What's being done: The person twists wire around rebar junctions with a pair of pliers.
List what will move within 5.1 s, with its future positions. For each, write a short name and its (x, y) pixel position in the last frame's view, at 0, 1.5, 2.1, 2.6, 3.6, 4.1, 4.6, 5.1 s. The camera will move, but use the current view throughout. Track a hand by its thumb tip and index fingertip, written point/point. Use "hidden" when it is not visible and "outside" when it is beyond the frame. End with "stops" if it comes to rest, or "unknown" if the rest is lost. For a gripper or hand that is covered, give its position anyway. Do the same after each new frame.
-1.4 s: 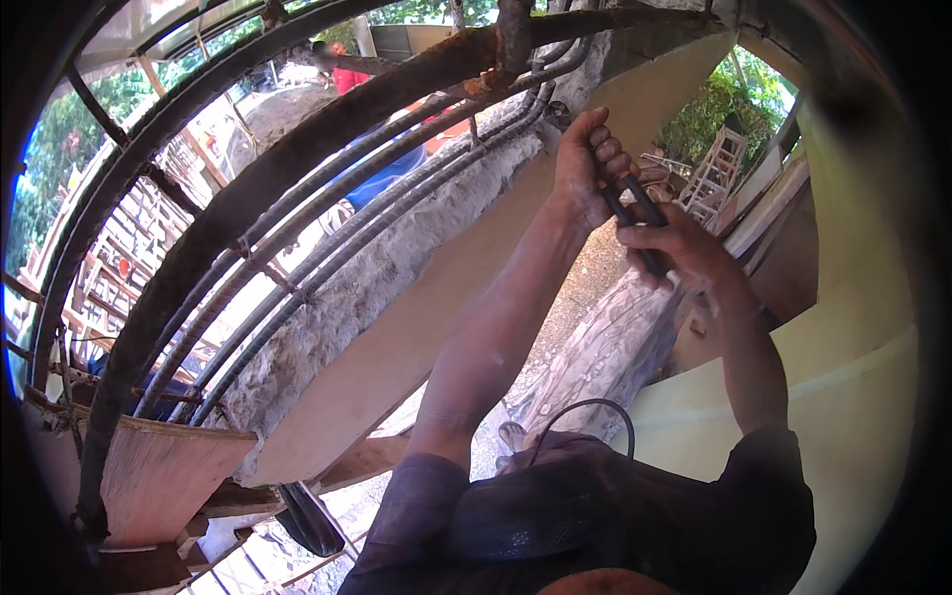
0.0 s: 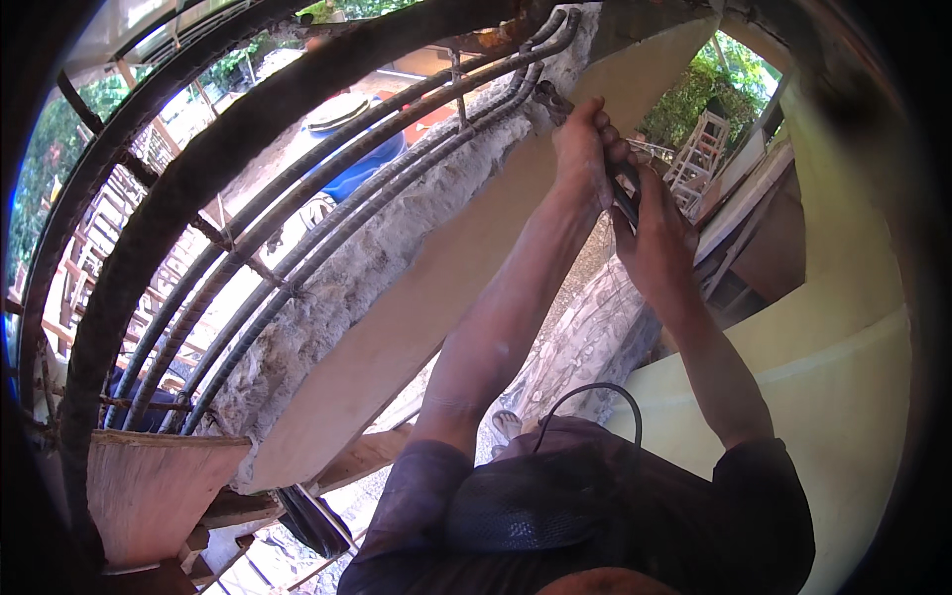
black pincer pliers with orange-banded handles: (605, 164) (602, 174) (588, 170) (601, 190) (612, 284) (563, 333) (562, 356) (583, 382)
thin tie wire: hidden hidden hidden hidden (581, 287) (585, 315) (582, 314) hidden
left hand: (598, 98)/(590, 125) (584, 93)/(587, 130) (556, 132)/(569, 149) (567, 154)/(577, 162) (590, 236)/(591, 237) (594, 297)/(588, 285) (582, 320)/(563, 279) (593, 345)/(596, 331)
right hand: (625, 216)/(640, 169) (604, 207)/(608, 218) (617, 197)/(584, 222) (638, 221)/(585, 235) (644, 327)/(584, 336) (626, 313)/(603, 269) (602, 289)/(582, 282) (590, 294)/(548, 312)

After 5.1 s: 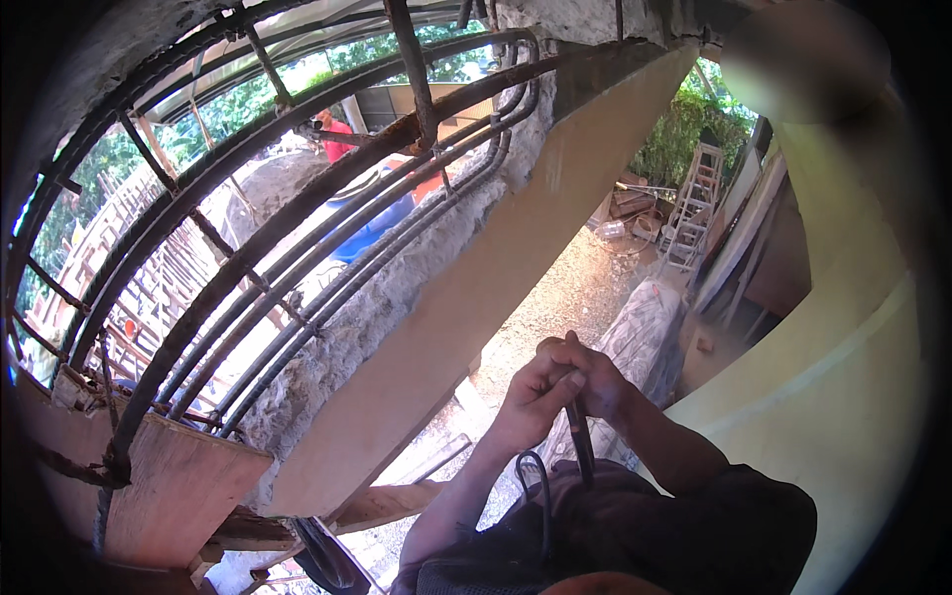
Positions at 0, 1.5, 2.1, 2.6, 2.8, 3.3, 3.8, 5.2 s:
black pincer pliers with orange-banded handles: (576, 409) (615, 314) (671, 52) (513, 105) (451, 134) (382, 160) stops
thin tie wire: hidden (467, 378) (419, 393) (403, 395) (444, 384) (543, 346) (582, 326) (551, 229)
left hand: (577, 371)/(578, 358) (459, 391)/(462, 399) (410, 406)/(416, 412) (400, 406)/(408, 411) (442, 393)/(449, 398) (537, 360)/(540, 362) (557, 344)/(564, 339) (525, 263)/(527, 259)
right hand: (573, 328)/(538, 349) (626, 277)/(614, 286) (756, 30)/(730, 2) outside outside (552, 332)/(546, 314) (599, 323)/(597, 317) (585, 228)/(588, 206)

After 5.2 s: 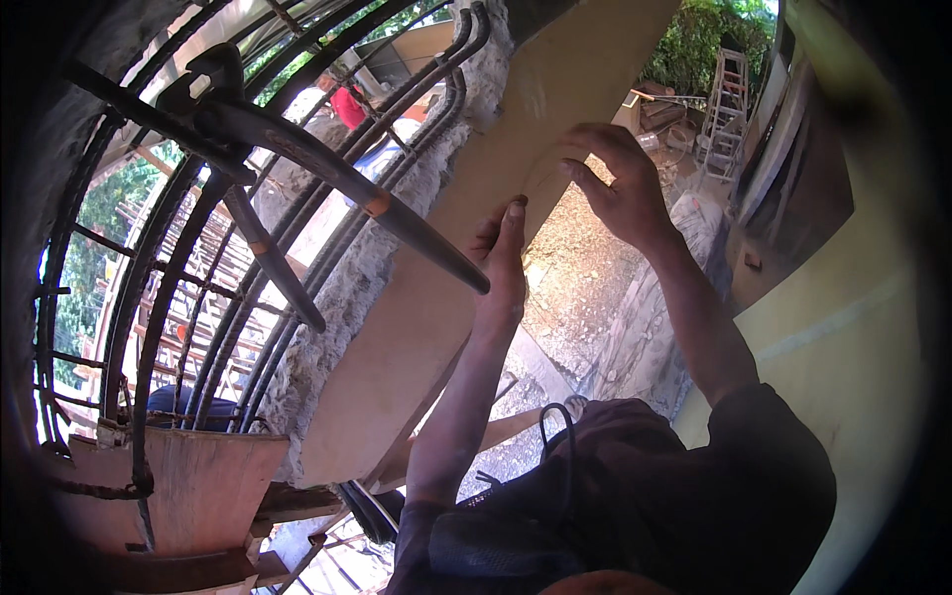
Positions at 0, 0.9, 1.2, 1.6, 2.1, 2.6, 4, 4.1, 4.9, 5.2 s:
thin tie wire: (535, 164) (524, 105) (532, 104) (514, 100) (485, 115) (493, 124) (480, 108) (478, 109) (479, 125) (480, 132)
left hand: (512, 207)/(518, 199) (480, 46)/(470, 29) (460, 44)/(457, 26) (450, 41)/(445, 19) (434, 37)/(446, 25) (426, 31)/(433, 24) (438, 46)/(433, 44) (436, 49)/(431, 45) (444, 49)/(445, 25) (440, 55)/(446, 33)
right hand: (573, 158)/(573, 132) (509, 32)/(509, 19) (500, 18)/outside (492, 9)/outside (489, 14)/(465, 3) (479, 18)/(466, 22) (474, 5)/(461, 20) (471, 6)/(463, 22) (477, 23)/(457, 15) (475, 22)/(463, 23)

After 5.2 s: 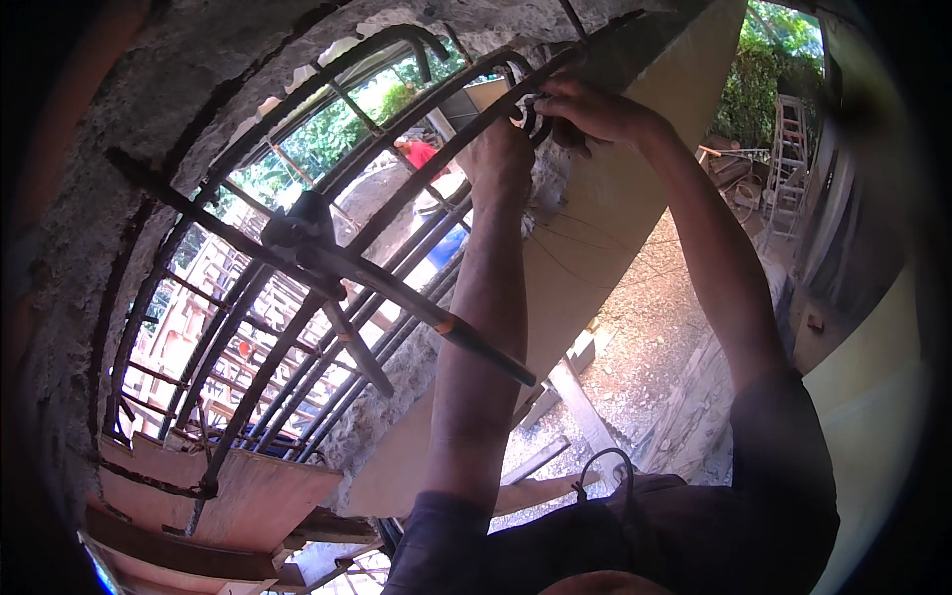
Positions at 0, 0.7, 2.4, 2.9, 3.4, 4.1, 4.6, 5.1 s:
thin tie wire: (547, 216) (546, 215) hidden hidden (554, 198) (556, 191) (570, 186) (619, 148)
left hand: (510, 136)/(516, 112) (516, 118)/(523, 107) (532, 109)/(517, 106) (541, 112)/(529, 108) (532, 115)/(524, 111) (506, 119)/(527, 105) (506, 116)/(524, 104) (524, 113)/(538, 106)
right hand: (541, 107)/(530, 105) (558, 111)/(558, 95) (555, 87)/(579, 86) (573, 88)/(575, 85) (561, 106)/(556, 96) (564, 112)/(565, 89) stops

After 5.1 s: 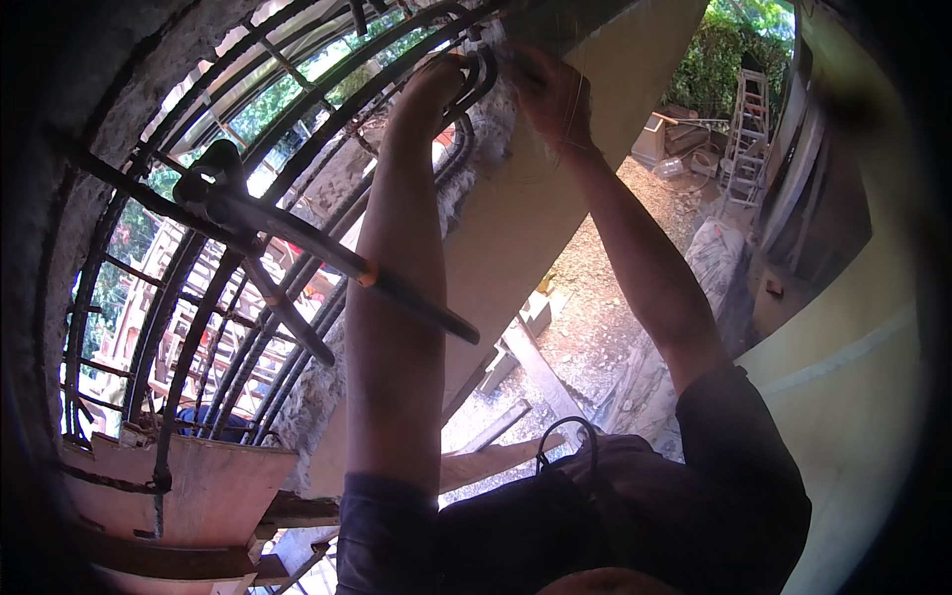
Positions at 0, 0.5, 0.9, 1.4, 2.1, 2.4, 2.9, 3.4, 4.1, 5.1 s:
thin tie wire: (565, 104) (551, 112) (542, 122) (510, 123) (507, 136) (505, 147) (507, 141) (498, 165) (498, 151) (487, 159)
left hand: (466, 71)/(481, 64) (471, 62)/(480, 65) (454, 62)/(470, 65) (454, 54)/(457, 73) (454, 63)/(463, 59) (461, 71)/(463, 61) (467, 73)/(465, 61) (452, 78)/(458, 72) (455, 82)/(471, 71) (478, 78)/(476, 60)
right hand: (508, 71)/(511, 52) (505, 75)/(508, 58) (496, 99)/(499, 63) (501, 103)/(493, 71) (493, 110)/(495, 66) (499, 114)/(496, 67) (503, 107)/(499, 67) (501, 110)/(496, 79) (494, 124)/(493, 74) (497, 122)/(496, 69)

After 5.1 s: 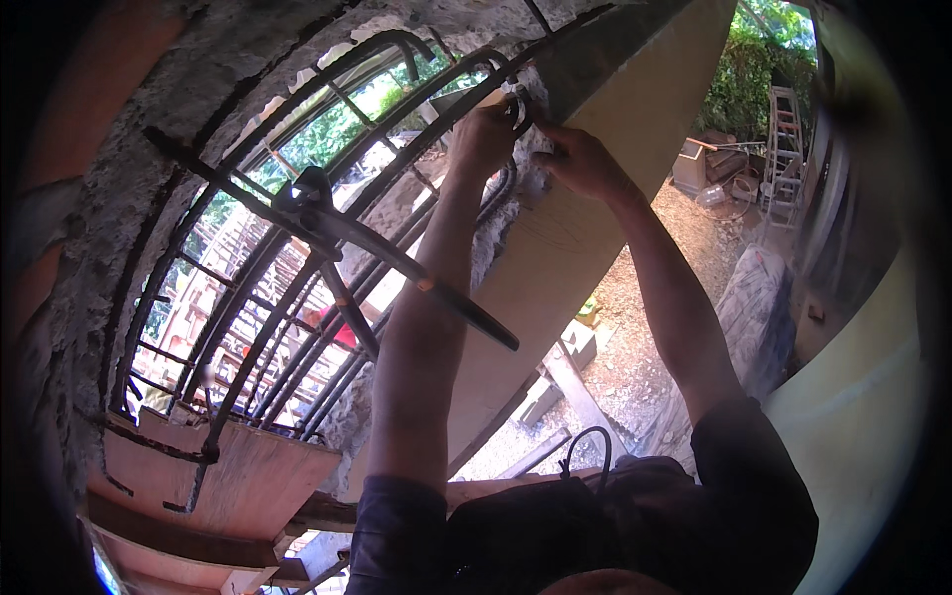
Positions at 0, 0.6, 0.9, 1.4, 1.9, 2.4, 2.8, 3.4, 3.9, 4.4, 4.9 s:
thin tie wire: (528, 193) (531, 209) (531, 208) (553, 141) (549, 146) (525, 167) (545, 175) (543, 176) (541, 164) (546, 176) (550, 177)
left hand: (516, 119)/(513, 101) (493, 124)/(499, 120) (514, 133)/(515, 134) (562, 137)/(548, 121) (531, 147)/(532, 133) (497, 113)/(499, 115) (498, 111)/(498, 116) (506, 124)/(504, 129) (515, 123)/(511, 125) (521, 125)/(522, 129) (542, 141)/(537, 138)
right hand: (535, 158)/(532, 110) (538, 164)/(531, 121) (539, 148)/(535, 124) (566, 137)/(561, 139) (581, 149)/(576, 147) (529, 91)/(529, 82) (522, 83)/(533, 84) (539, 113)/(543, 107) (538, 113)/(541, 112) (538, 117)/(539, 118) (526, 110)/(542, 111)

